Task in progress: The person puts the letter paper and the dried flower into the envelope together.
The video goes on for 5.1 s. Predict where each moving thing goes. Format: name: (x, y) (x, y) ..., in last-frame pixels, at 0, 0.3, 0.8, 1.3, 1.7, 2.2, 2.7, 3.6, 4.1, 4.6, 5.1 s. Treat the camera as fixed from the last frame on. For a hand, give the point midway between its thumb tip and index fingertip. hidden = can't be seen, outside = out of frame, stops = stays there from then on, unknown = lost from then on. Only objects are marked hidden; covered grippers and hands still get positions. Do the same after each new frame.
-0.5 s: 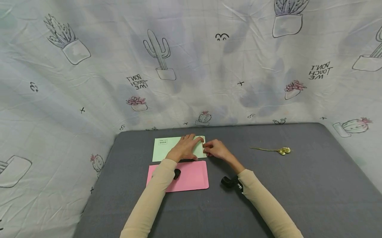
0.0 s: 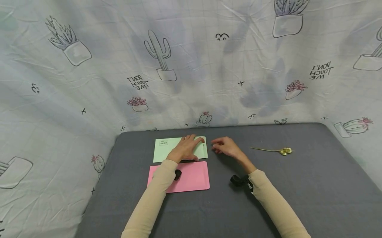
yellow dried flower with stem: (278, 151) (278, 151) (278, 151) (278, 151) (277, 151) (275, 154) (267, 154) (243, 143) (233, 143) (224, 142) (219, 142)
right hand: (211, 145) (229, 140) (257, 137) (286, 146) (286, 149) (283, 150) (279, 148) (259, 141) (249, 139) (240, 138) (234, 138)

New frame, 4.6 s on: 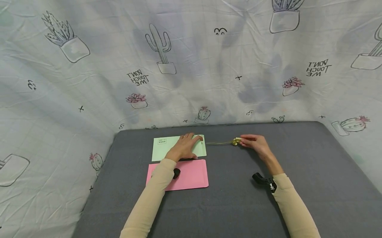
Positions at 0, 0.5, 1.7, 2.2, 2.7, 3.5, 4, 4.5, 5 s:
yellow dried flower with stem: (229, 143) (224, 142) (213, 143) (211, 143) (207, 143) (205, 141) (204, 143) stops
right hand: (241, 139) (235, 139) (222, 139) (216, 139) (212, 140) (209, 139) (206, 141) (210, 140) (205, 142)

